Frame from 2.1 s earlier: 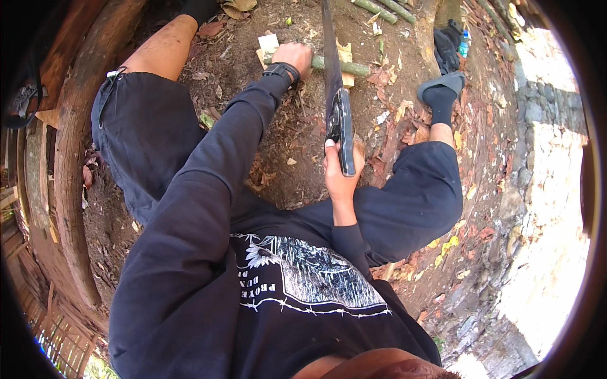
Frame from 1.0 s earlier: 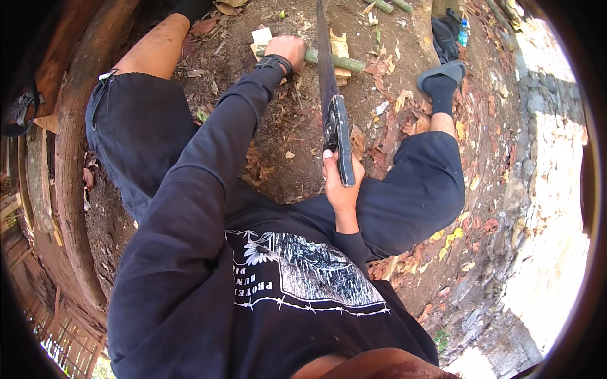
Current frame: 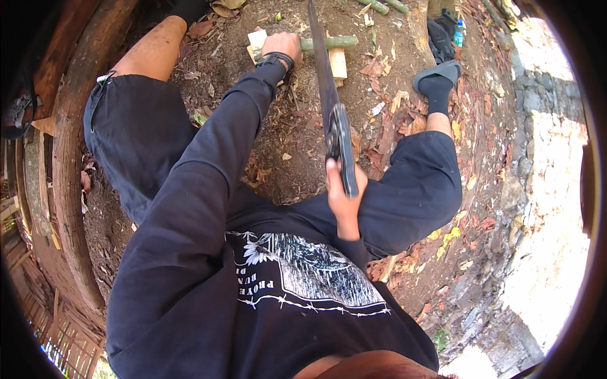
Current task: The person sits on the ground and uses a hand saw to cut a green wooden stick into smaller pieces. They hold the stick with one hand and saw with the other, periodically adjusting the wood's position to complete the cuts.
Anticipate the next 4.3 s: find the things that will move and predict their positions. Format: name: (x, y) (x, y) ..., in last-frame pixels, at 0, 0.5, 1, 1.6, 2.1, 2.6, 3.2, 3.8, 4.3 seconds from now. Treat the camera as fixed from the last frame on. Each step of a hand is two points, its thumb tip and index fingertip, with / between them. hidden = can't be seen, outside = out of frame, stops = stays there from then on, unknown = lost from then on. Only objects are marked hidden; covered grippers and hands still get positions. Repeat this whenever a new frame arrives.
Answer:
hand saw with black handle: (332, 104) (334, 119) (334, 124) (323, 75) (322, 80) (325, 66) (334, 108) (330, 77) (329, 71)
green wooden stick: (306, 45) (306, 47) (305, 50) (304, 43) (309, 63) (304, 48) (304, 51) (308, 54) (310, 52)
right hand: (329, 161)/(331, 171) (331, 171)/(332, 177) (330, 172)/(330, 172) (320, 131)/(322, 137) (317, 133)/(318, 140) (325, 113)/(327, 122) (335, 163)/(335, 166) (329, 132)/(330, 141) (326, 126)/(327, 134)

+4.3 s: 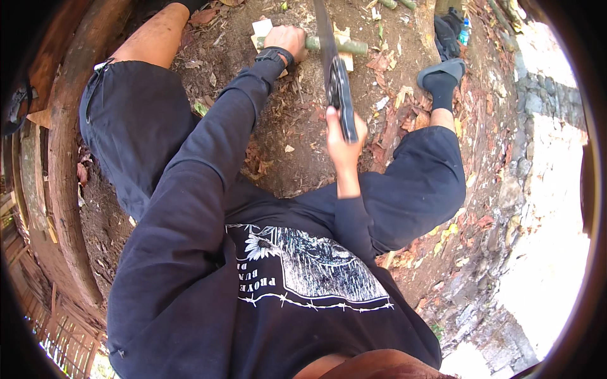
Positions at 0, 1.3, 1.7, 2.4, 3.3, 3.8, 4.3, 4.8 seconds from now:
hand saw with black handle: (333, 63) (337, 126) (332, 102) (329, 53) (330, 89) (332, 62) (334, 92) (332, 101)
right hand: (330, 118)/(330, 126) (334, 176)/(335, 175) (329, 155)/(331, 155) (324, 109)/(326, 120) (331, 144)/(331, 145) (329, 122)/(329, 127) (335, 157)/(337, 165) (331, 159)/(333, 166)

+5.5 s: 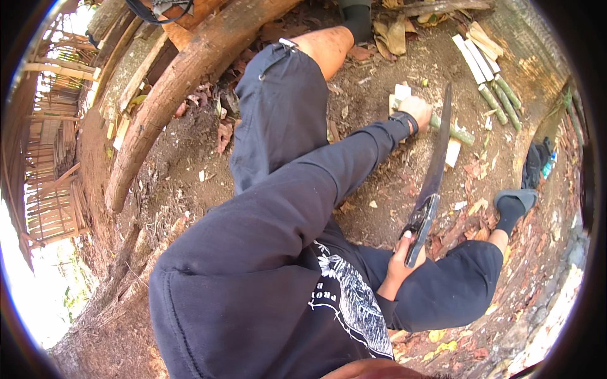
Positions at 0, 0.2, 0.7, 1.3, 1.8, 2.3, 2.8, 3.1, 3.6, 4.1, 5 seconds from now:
hand saw with black handle: (431, 187) (429, 186) (430, 187) (429, 187) (440, 187) (429, 191) (445, 149) (432, 183) (426, 201) (421, 207) (435, 171)
right hand: (408, 232)/(404, 239) (407, 232)/(405, 239) (407, 232)/(404, 238) (406, 233)/(404, 238) (421, 234)/(418, 240) (403, 235)/(401, 243) (423, 185)/(418, 193) (408, 227)/(405, 230) (403, 237)/(403, 235) (399, 241)/(398, 242) (413, 215)/(409, 219)

